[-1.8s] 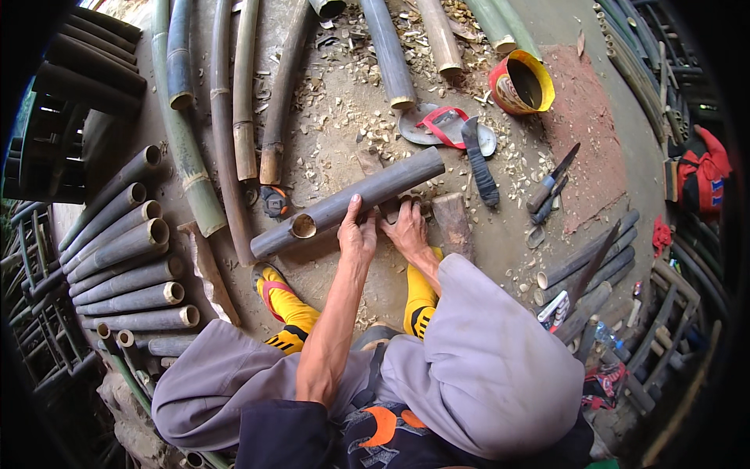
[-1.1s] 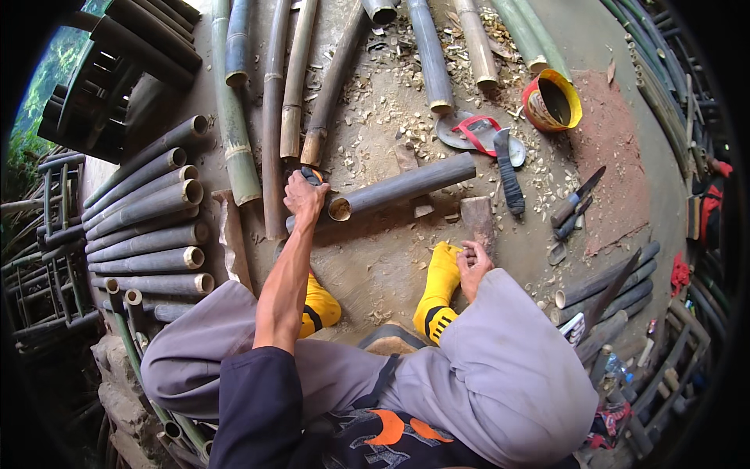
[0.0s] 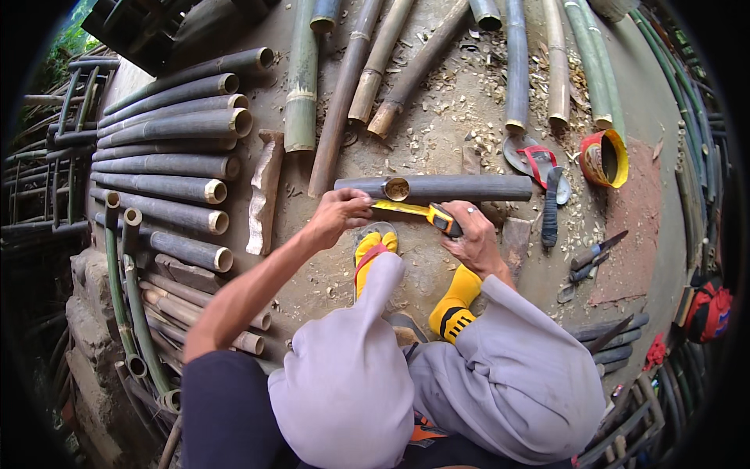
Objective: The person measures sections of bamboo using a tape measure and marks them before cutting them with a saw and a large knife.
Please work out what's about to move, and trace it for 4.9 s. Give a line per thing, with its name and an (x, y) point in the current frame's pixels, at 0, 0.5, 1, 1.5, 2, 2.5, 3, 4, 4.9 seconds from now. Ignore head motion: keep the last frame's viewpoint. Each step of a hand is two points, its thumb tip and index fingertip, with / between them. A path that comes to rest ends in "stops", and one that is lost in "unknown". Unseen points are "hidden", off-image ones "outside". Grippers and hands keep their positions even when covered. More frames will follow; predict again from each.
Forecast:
dark bamboo tube with a hole: (434, 189) (434, 189) (434, 189) (456, 187) (455, 188) (443, 190) (445, 193) stops
black and orange tape measure: (444, 220) (450, 226) (549, 201) (549, 198) (541, 208) (540, 197) (543, 196) (539, 194) (537, 195)
large knife with black wrapped handle: (551, 209) (551, 209) (551, 209) (551, 209) (551, 209) (550, 250) (462, 234) (519, 260) (605, 207)
left hand: (369, 197)/(367, 196) (337, 191)/(336, 189) (332, 190)/(329, 189) (505, 200)/(531, 173) (508, 199)/(527, 185) (503, 196)/(523, 182) (506, 197)/(525, 183) (506, 196)/(519, 181) (521, 198)/(516, 181)
right hand: (447, 234)/(449, 206) (455, 239)/(456, 212) (548, 208)/(556, 192) (548, 206)/(554, 188) (550, 210)/(557, 191) (547, 238)/(555, 224) (459, 239)/(467, 217) (512, 262)/(525, 249) (591, 206)/(606, 197)

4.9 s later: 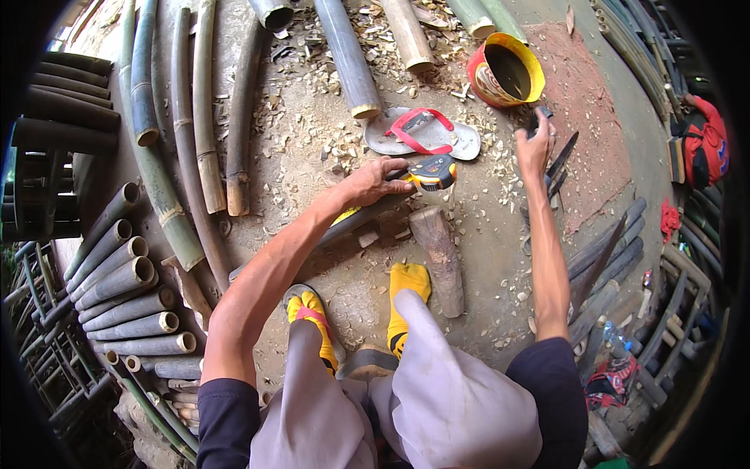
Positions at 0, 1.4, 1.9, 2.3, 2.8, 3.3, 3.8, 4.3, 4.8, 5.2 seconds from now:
dark bamboo tube with a hole: (342, 223) (334, 218) (356, 207) (362, 200) (357, 188) (363, 200) (363, 198) stops
black and orange tape measure: (432, 174) hidden hidden hidden hidden hidden hidden hidden (421, 334) (423, 338)
large knife with black wrapped handle: (536, 124) (538, 143) stops
grey flip-flop with red strap: (422, 134) (422, 134) (475, 182) (501, 338) stops
blue-grey bamboo pole: (347, 55) (347, 55) (347, 55) (347, 55) (347, 55) (374, 37) (350, 37) stops
left hand: (414, 189)/(407, 165) (311, 255)/(303, 219) (334, 238)/(330, 200) (343, 231)/(336, 194) (342, 219)/(336, 182) (344, 228)/(339, 188) (347, 236)/(343, 200) (345, 294)/(347, 279) (321, 292)/(322, 276) (323, 293)/(326, 277)
right hand: (518, 133)/(531, 114) (460, 234)/(470, 206) (487, 217)/(493, 196) (513, 345)/(521, 334) (402, 157)/(388, 133) (396, 77)/(383, 63) (460, 328)/(468, 311) (405, 281)/(404, 268) (451, 362)/(468, 347) (414, 350)/(439, 329)

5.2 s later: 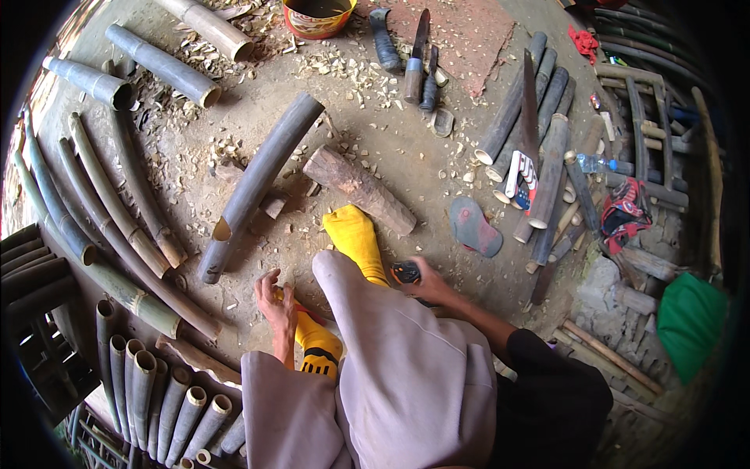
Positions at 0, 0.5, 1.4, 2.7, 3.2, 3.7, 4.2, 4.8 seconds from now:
black and orange tape measure: (405, 273) (430, 260) (311, 203) (347, 205) hidden hidden hidden hidden
blue-grey bamboo pole: (163, 64) (163, 64) (163, 64) (163, 64) (163, 64) (163, 64) (186, 51) (191, 49)
left hand: (282, 290)/(275, 275) (279, 284)/(270, 270) (220, 290)/(218, 288) (232, 269)/(232, 268) (233, 249)/(219, 230) (202, 95)/(180, 119) (229, 71)/(199, 72) (267, 186)/(241, 166)
right hand: (401, 288)/(412, 255) (417, 269)/(422, 256) (301, 231)/(294, 197) (339, 229)/(334, 193) (465, 260)/(473, 244) (525, 205)/(536, 188) (527, 188)/(532, 165) (520, 168)/(527, 143)

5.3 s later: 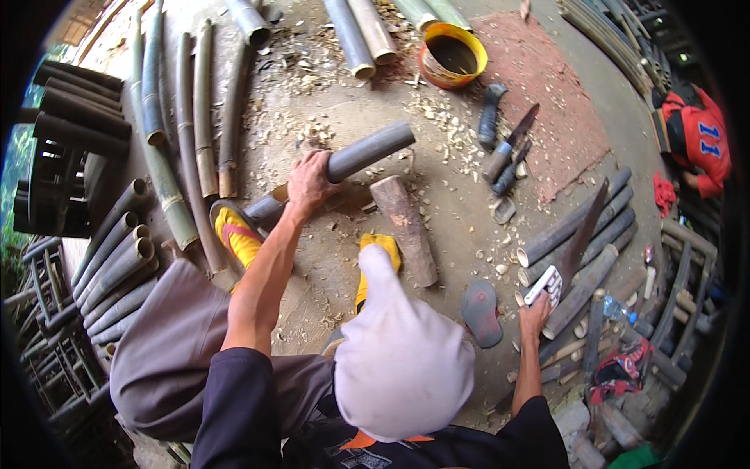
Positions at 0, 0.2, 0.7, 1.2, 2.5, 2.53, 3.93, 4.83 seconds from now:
hand saw with white handle: (572, 252) (575, 251) (695, 208) (366, 228) (361, 263) (361, 249) (348, 201) (358, 230)
right hand: (528, 301)/(543, 293) (529, 302)/(546, 292) (645, 324)/(660, 311) (392, 304)/(405, 274) (400, 348)/(405, 320) (396, 335)/(401, 307) (386, 287)/(390, 260) (392, 309)/(395, 285)

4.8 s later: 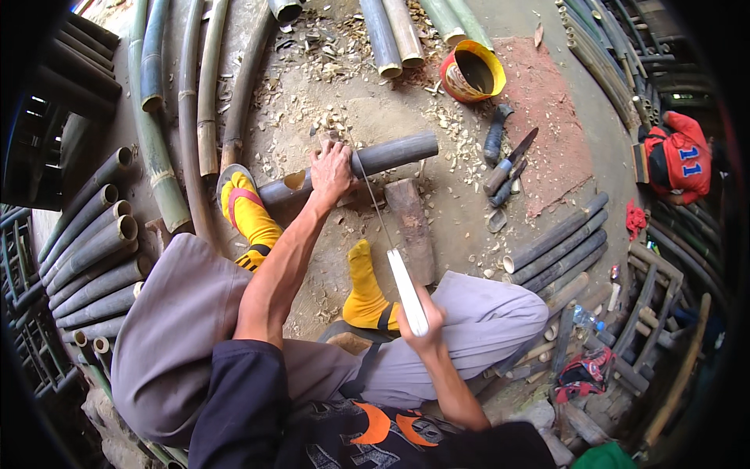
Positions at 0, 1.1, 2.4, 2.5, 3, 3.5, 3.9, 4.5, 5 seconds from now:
hand saw with white handle: (383, 229) (372, 186) (393, 250) (365, 181) (381, 219) (396, 249) (396, 233) (365, 173) (363, 159)
left hand: (352, 181)/(346, 157) (418, 150)/(414, 136) (415, 148)/(411, 136) (419, 148)/(415, 136) (415, 149)/(411, 137) (417, 140)/(413, 129) stops
right hand: (403, 306)/(409, 283) (396, 286)/(404, 254) (420, 326)/(425, 299) (397, 272)/(402, 247) (403, 288)/(409, 260) (416, 333)/(426, 307) (415, 301)/(423, 276) (396, 258)/(404, 233) (389, 237)/(397, 213)

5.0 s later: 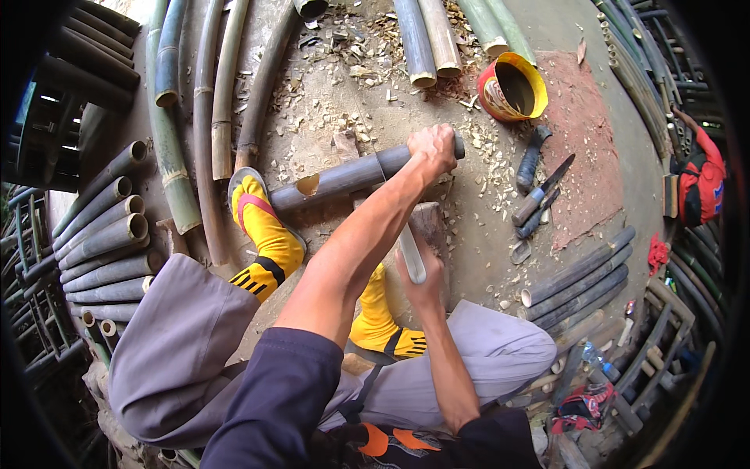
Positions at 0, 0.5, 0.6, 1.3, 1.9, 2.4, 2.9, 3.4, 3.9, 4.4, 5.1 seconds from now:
dark bamboo tube with a hole: (364, 171) (368, 173) (361, 174) (363, 175) (367, 176) (359, 171) (363, 171) (323, 186) (326, 181) (309, 188) (351, 187)
hand saw with white handle: (384, 178) (389, 174) (392, 212) (402, 253) (393, 205) (401, 256) (395, 217) (403, 183) (625, 254) (579, 250) (593, 278)
short dark bamboo tube: hidden hidden hidden hidden hidden hidden hidden (426, 162) (426, 162) (426, 162) (397, 166)
left hand: (447, 156)/(444, 145) (444, 159)/(442, 150) (438, 157)/(435, 148) (440, 162)/(438, 153) (390, 153)/(377, 115) (363, 179)/(358, 158) (365, 181)/(361, 159) (371, 182)/(366, 156) (371, 184)/(364, 154) (363, 188)/(356, 159) (377, 172)/(354, 132)
right hand: (405, 266)/(415, 242) (405, 266)/(413, 245) (406, 283)/(413, 261) (414, 324)/(425, 305) (395, 248)/(407, 221) (414, 331)/(428, 309) (415, 296)/(423, 281) (423, 253)/(432, 236) (599, 296)/(615, 283) (539, 284)/(556, 258) (383, 188)/(398, 145)

